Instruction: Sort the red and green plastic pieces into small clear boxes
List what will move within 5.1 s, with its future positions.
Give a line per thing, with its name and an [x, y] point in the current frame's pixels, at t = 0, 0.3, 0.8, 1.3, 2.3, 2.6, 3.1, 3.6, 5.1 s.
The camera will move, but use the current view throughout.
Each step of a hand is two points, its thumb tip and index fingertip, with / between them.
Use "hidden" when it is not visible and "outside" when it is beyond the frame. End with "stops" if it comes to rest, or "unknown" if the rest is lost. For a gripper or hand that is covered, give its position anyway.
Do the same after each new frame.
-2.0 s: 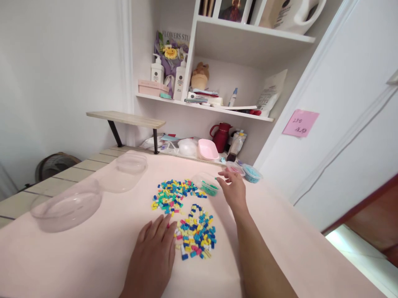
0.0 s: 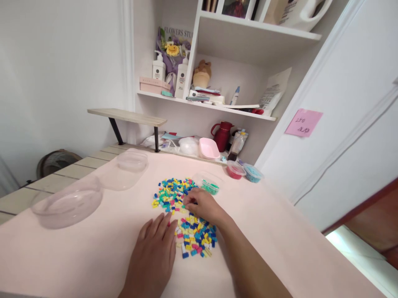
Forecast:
small green plastic piece: [185, 201] [186, 202] [211, 180] hidden hidden hidden hidden hidden hidden
right hand: [189, 207]/[187, 208] [191, 203]/[188, 204] [212, 180]/[212, 182] [217, 177]/[213, 173] [187, 205]/[184, 209] [184, 204]/[180, 199] [187, 203]/[185, 208] [187, 207]/[179, 210] [184, 210]/[179, 206]

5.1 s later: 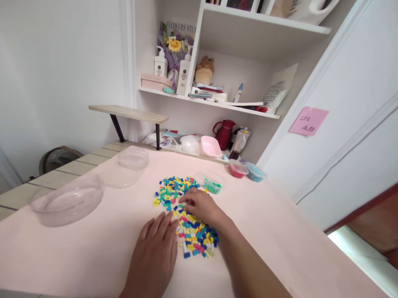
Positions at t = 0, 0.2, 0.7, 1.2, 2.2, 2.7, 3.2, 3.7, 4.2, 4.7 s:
small green plastic piece: hidden hidden [181, 206] [185, 202] [216, 174] hidden hidden hidden hidden hidden
left hand: [173, 238]/[180, 221] [173, 238]/[179, 222] [172, 239]/[179, 223] [172, 238]/[180, 223] [174, 239]/[181, 223] [174, 238]/[181, 224] [173, 240]/[180, 225] [171, 240]/[179, 224] [170, 252]/[181, 235] [173, 250]/[182, 234]
right hand: [185, 208]/[180, 204] [185, 209]/[180, 204] [186, 208]/[183, 208] [190, 203]/[186, 203] [219, 176]/[215, 174] [184, 208]/[172, 200] [183, 209]/[178, 215] [181, 215]/[172, 214] [183, 214]/[165, 210] [180, 214]/[168, 211]

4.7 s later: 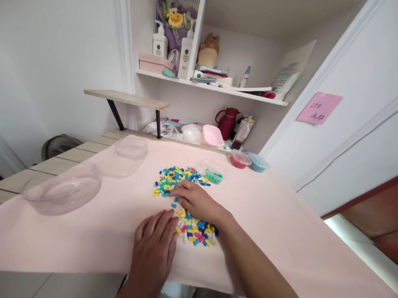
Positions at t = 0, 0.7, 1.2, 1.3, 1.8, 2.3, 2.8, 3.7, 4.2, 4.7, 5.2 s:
pile of mostly blue and yellow plastic pieces: [196, 228] [196, 228] [196, 228] [196, 228] [196, 228] [196, 228] [196, 228] [208, 208] [216, 207] [223, 207] [239, 204]
left hand: [173, 233]/[182, 218] [176, 235]/[182, 219] [175, 239]/[181, 221] [175, 238]/[181, 221] [158, 288]/[178, 274] [161, 254]/[176, 238] [160, 238]/[175, 226] [152, 221]/[158, 199] [150, 225]/[163, 204] [152, 224]/[165, 211] [151, 226]/[164, 211]
right hand: [180, 200]/[168, 197] [179, 202]/[170, 200] [180, 202]/[171, 200] [180, 202]/[172, 200] [181, 202]/[172, 200] [181, 199]/[173, 199] [205, 195]/[192, 198] [171, 248]/[162, 223] [197, 206]/[194, 205] [177, 206]/[178, 203] [211, 202]/[206, 202]

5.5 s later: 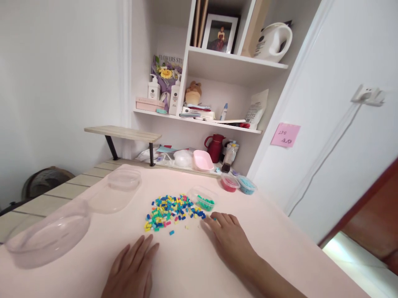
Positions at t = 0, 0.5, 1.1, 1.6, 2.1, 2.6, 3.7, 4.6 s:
pile of mixed green, blue and yellow plastic pieces: [169, 210] [169, 210] [169, 210] [169, 210] [181, 212] [174, 208] [181, 214] [175, 215]
small green plastic piece: hidden hidden hidden hidden hidden hidden [188, 213] [208, 193]
right hand: [217, 232]/[204, 225] [183, 226]/[178, 218] [220, 232]/[208, 226] [181, 239]/[175, 213] [192, 221]/[185, 216] [166, 253]/[161, 224] [195, 221]/[189, 216] [209, 195]/[207, 195]

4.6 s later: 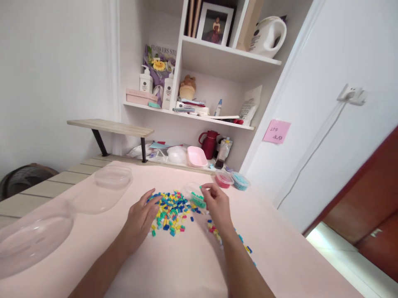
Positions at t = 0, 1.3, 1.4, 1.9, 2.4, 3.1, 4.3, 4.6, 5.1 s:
few green plastic pieces: hidden hidden hidden hidden [175, 212] [179, 206] [184, 227] [182, 226] [183, 213]
left hand: [156, 207]/[163, 198] [146, 203]/[152, 205] [146, 203]/[153, 204] [146, 204]/[153, 205] [147, 206]/[153, 207] stops
right hand: [202, 191]/[200, 191] [181, 216]/[173, 207] [180, 217]/[173, 209] [183, 213]/[177, 213] [180, 217]/[174, 214] [182, 208]/[179, 206] [190, 232]/[182, 229] [186, 230]/[181, 228] [188, 212]/[184, 214]

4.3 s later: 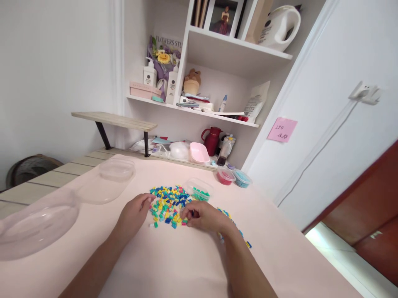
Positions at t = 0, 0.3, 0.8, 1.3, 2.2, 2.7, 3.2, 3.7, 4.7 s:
pile of mostly blue and yellow plastic pieces: [233, 226] [233, 226] [233, 226] [233, 226] [230, 224] [216, 207] [224, 214] [230, 216] [244, 219]
few green plastic pieces: [185, 220] [183, 219] [185, 207] [208, 187] hidden hidden hidden hidden hidden
right hand: [191, 225]/[183, 222] [187, 223]/[182, 221] [189, 206]/[185, 208] [215, 182]/[214, 177] [230, 265]/[214, 242] [216, 211]/[209, 207] [207, 198]/[201, 198] [215, 202]/[212, 202] [217, 209]/[207, 205]

